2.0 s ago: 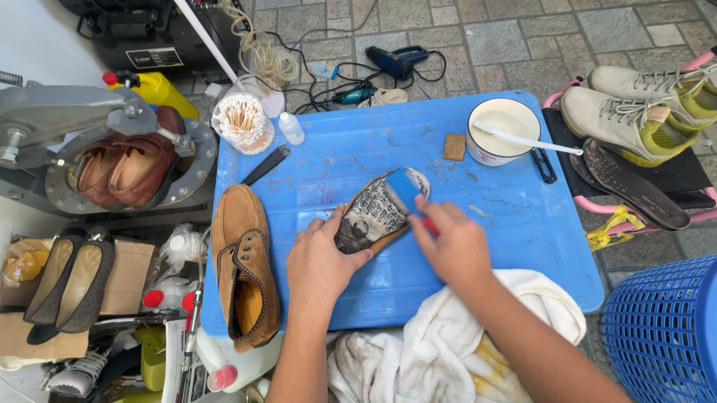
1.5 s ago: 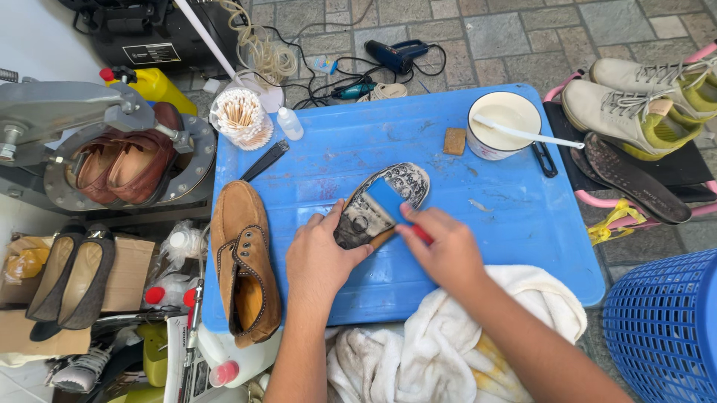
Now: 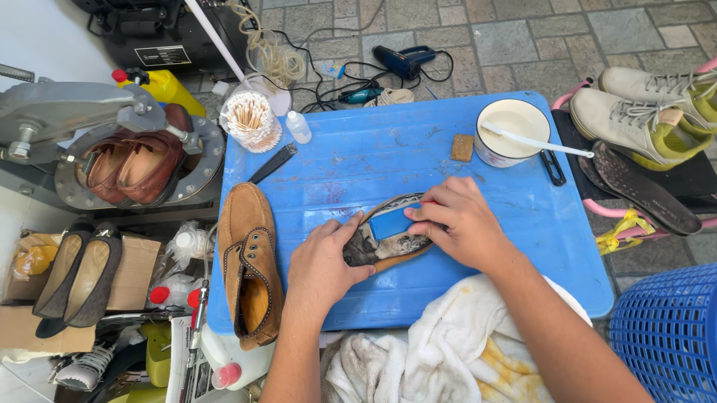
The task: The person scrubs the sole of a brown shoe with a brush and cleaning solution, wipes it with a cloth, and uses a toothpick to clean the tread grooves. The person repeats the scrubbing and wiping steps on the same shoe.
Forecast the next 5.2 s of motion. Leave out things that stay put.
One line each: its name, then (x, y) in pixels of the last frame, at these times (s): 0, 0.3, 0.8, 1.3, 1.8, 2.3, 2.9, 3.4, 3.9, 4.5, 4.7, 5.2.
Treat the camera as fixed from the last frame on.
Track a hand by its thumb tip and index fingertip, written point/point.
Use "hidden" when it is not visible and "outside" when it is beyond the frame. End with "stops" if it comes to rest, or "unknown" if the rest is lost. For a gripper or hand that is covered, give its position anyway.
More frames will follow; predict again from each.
blue and red scrub brush: (403, 221) (428, 206) (427, 200) (449, 196) (463, 195) (452, 199) (466, 202) (473, 207) (437, 220) (426, 219) (445, 203) (426, 203)
right hand: (419, 231)/(418, 215) (437, 221)/(437, 204) (433, 216)/(432, 200) (455, 208)/(456, 194) (463, 210)/(466, 196) (461, 214)/(459, 196) (470, 214)/(468, 196) (477, 219)/(476, 202) (446, 235)/(445, 219) (437, 233)/(432, 217) (451, 218)/(450, 201) (434, 218)/(433, 202)

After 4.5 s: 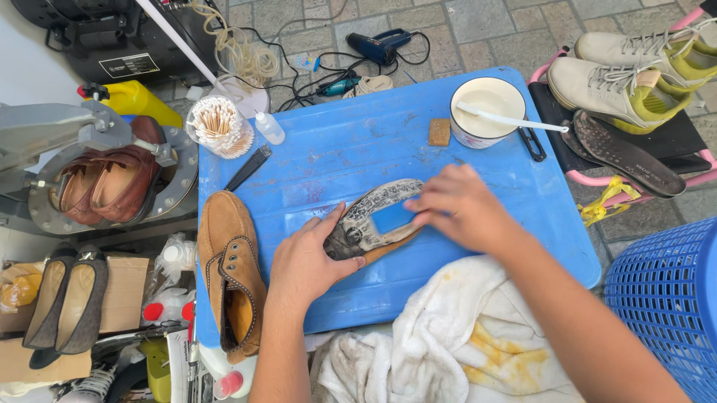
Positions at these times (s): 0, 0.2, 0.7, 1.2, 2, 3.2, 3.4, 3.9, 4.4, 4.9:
brown suede shoe: (373, 225) (377, 224) (374, 229) (372, 235) (367, 232) (377, 220) (377, 219) (359, 209) (358, 213) (341, 219)
blue and red scrub brush: (406, 214) (424, 195) (404, 197) (376, 213) (373, 205) (423, 204) (423, 211) (504, 183) (513, 182) (513, 182)
stained white towel: (462, 334) (462, 334) (462, 334) (462, 334) (462, 334) (462, 334) (462, 334) (462, 334) (461, 327) (432, 281)
left hand: (363, 266)/(342, 201) (362, 264)/(340, 202) (361, 268)/(343, 203) (364, 268)/(345, 208) (359, 267)/(339, 206) (364, 263)/(342, 199) (363, 264)/(342, 199) (350, 255)/(315, 197) (352, 260)/(316, 203) (347, 260)/(317, 204)
right hand: (418, 227)/(412, 211) (431, 210)/(429, 193) (415, 212)/(413, 195) (390, 227)/(390, 211) (392, 218)/(386, 203) (434, 220)/(431, 203) (436, 227)/(434, 209) (505, 200)/(507, 177) (437, 402)/(443, 386) (426, 212)/(418, 196)

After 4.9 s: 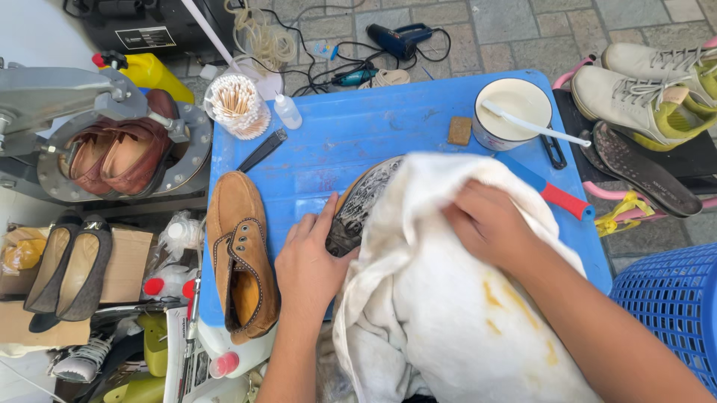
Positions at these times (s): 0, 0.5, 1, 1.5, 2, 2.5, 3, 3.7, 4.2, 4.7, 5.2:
brown suede shoe: (356, 210) (337, 230) (337, 230) (349, 216) (359, 200) (371, 209) (380, 205) (373, 211) (367, 214) (371, 193) (375, 223)
stained white towel: (448, 280) (439, 281) (440, 292) (442, 281) (434, 311) (454, 298) (447, 321) (454, 301) (454, 307) (467, 303) (495, 291)
left hand: (359, 252)/(334, 193) (337, 239)/(336, 191) (360, 248)/(334, 191) (358, 248)/(338, 189) (355, 238)/(338, 190) (364, 254)/(339, 193) (364, 255)/(341, 193) (365, 255)/(343, 193) (363, 254)/(340, 195) (357, 239)/(321, 178) (455, 243)/(430, 184)
right hand: (443, 210)/(436, 193) (363, 208)/(356, 162) (370, 245)/(352, 204) (403, 184)/(409, 164) (389, 259)/(394, 234) (420, 198)/(416, 174) (374, 256)/(371, 236) (422, 180)/(426, 170) (369, 217)/(365, 201) (439, 215)/(443, 187) (501, 200)/(495, 181)

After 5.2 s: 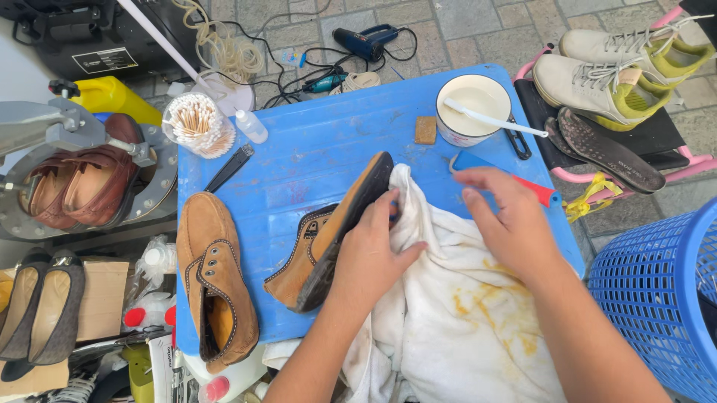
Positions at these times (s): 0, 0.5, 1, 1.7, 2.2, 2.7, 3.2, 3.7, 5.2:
blue and red scrub brush: (510, 177) (494, 175) (427, 199) (433, 251) (439, 229) (446, 229) (451, 234) (486, 240) (498, 184)
stained white towel: (459, 291) (450, 287) (444, 302) (450, 306) (456, 303) (456, 303) (456, 304) (456, 301) (479, 303)
left hand: (425, 244)/(395, 188) (368, 204)/(378, 202) (380, 219)/(387, 200) (409, 218)/(392, 182) (399, 221)/(396, 208) (406, 225)/(397, 202) (409, 231)/(399, 230) (401, 233)/(393, 192) (457, 307)/(469, 269)
right hand: (466, 197)/(459, 179) (503, 194)/(514, 174) (442, 218)/(439, 210) (431, 263)/(422, 252) (465, 246)/(450, 244) (474, 247)/(458, 236) (468, 250)/(466, 245) (503, 221)/(494, 240) (498, 200)/(514, 182)

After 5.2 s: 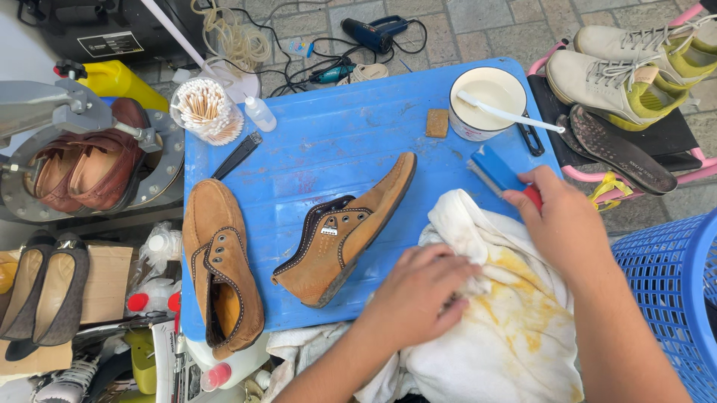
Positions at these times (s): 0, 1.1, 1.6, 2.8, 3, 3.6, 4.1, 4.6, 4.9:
brown suede shoe: (342, 235) (348, 206) (347, 212) (339, 220) (344, 219) (360, 219) stops
blue and red scrub brush: (510, 182) (530, 185) stops
stained white towel: (487, 302) (467, 341) (456, 336) stops
left hand: (465, 306)/(478, 268) (356, 237)/(336, 157) (363, 249)/(341, 169) (359, 250)/(334, 178) (360, 245)/(335, 177) (368, 260)/(334, 184) (380, 256)/(342, 193) (355, 252)/(344, 184) (363, 250)/(338, 186)
right hand: (509, 198)/(526, 180) (423, 337)/(416, 300) (378, 241)/(368, 222) (397, 224)/(409, 155) (403, 221)/(413, 163) (438, 189)/(413, 180) (427, 189)/(414, 182) (416, 200)/(407, 176) (416, 199)/(409, 175)

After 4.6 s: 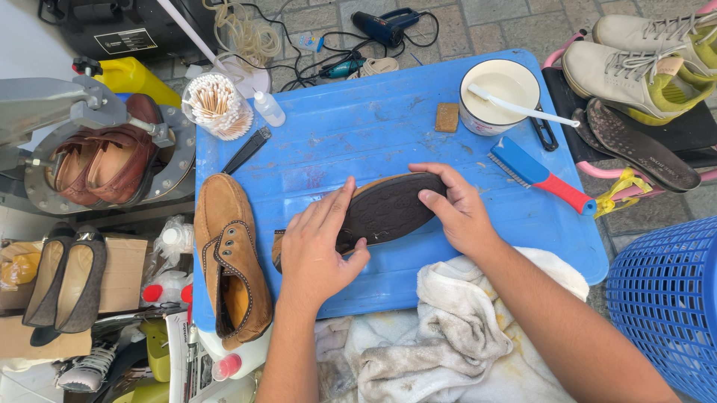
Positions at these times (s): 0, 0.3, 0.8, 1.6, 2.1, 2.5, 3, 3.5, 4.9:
brown suede shoe: (367, 215) (366, 214) (366, 214) (362, 212) (364, 208) (363, 202) (363, 201) (363, 201) (355, 198)
left hand: (360, 246)/(350, 178) (368, 244)/(343, 180) (380, 235)/(343, 184) (356, 243)/(338, 179) (370, 242)/(341, 177) (373, 235)/(341, 174) (374, 233)/(339, 172) (375, 234)/(342, 173) (215, 101)/(208, 103)
right hand: (422, 194)/(414, 170) (422, 193)/(416, 169) (419, 193)/(417, 171) (423, 186)/(422, 166) (406, 211)/(405, 203) (390, 220)/(387, 209) (390, 219)/(388, 211) (398, 217)/(398, 215) (390, 194)/(378, 167)

